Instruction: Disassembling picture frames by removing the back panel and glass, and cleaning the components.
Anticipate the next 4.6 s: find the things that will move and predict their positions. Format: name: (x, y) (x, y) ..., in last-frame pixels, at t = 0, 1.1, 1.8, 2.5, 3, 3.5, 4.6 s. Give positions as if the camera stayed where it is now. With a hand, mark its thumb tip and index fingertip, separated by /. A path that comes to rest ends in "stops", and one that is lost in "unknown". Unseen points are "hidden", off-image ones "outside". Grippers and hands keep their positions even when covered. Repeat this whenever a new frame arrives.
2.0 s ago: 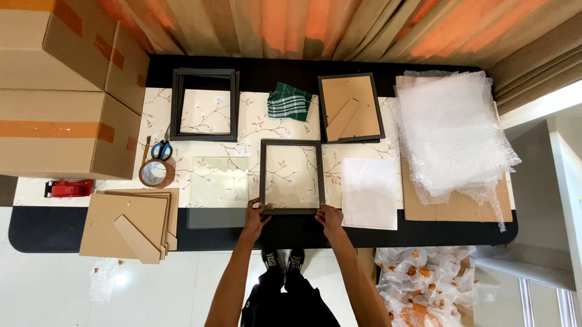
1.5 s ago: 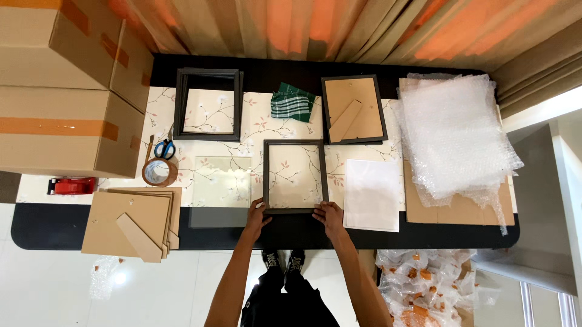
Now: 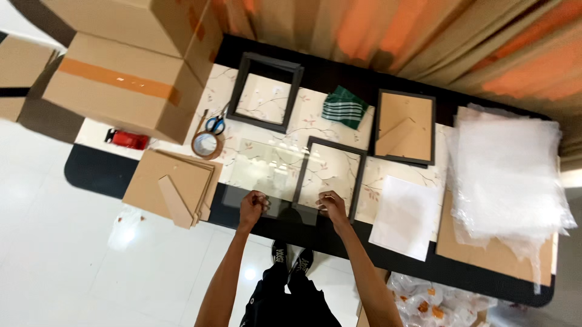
clear glass pane: (293, 180) (260, 173) (259, 176) stops
left hand: (261, 198)/(265, 198) (226, 192)/(227, 190) (228, 189)/(226, 184) (246, 193)/(248, 188) (293, 202)/(291, 197) (285, 205)/(280, 192) (284, 204)/(278, 195)
right hand: (319, 196)/(319, 198) (284, 190)/(283, 191) (284, 190)/(282, 191) (326, 206)/(328, 202) (350, 216)/(358, 214) (353, 217)/(359, 213) (355, 217)/(360, 215)

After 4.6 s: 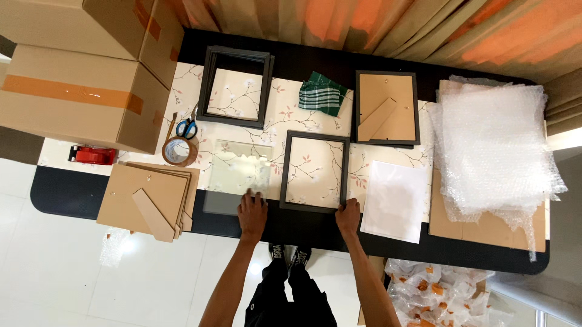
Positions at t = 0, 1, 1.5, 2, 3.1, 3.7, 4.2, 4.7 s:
empty black picture frame: (315, 172) (276, 122) (234, 83) stops
black picture frame with brown back panel: (387, 107) (387, 107) (387, 107) (387, 107) (387, 107) (386, 109) (379, 115) (349, 139)
left hand: (267, 203)/(259, 195) (243, 154)/(237, 143) (204, 108)/(197, 104) (204, 105)/(197, 99) (309, 137)/(316, 129) (351, 130)/(350, 120) (346, 132)/(343, 120) (317, 162)/(313, 148)
right hand: (343, 206)/(348, 203) (309, 162)/(314, 159) (260, 123)/(267, 106) (257, 123)/(262, 108) (382, 168)/(385, 162) (413, 143)/(421, 143) (401, 152)/(403, 153) (373, 183)/(377, 179)

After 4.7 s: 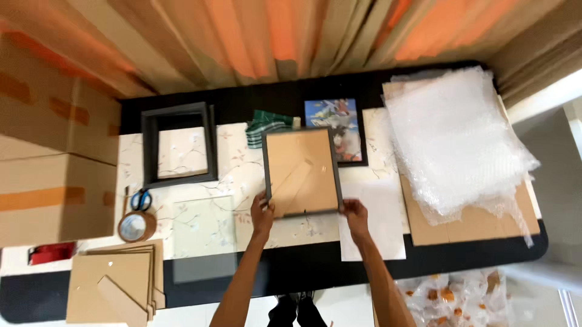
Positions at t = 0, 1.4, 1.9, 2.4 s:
black picture frame with brown back panel: (302, 172) (283, 216) stops
left hand: (273, 205)/(266, 192) (258, 247)/(252, 233) (258, 242)/(254, 228) (259, 239)/(256, 228)
right hand: (341, 208)/(344, 203) (323, 245)/(326, 235) stops

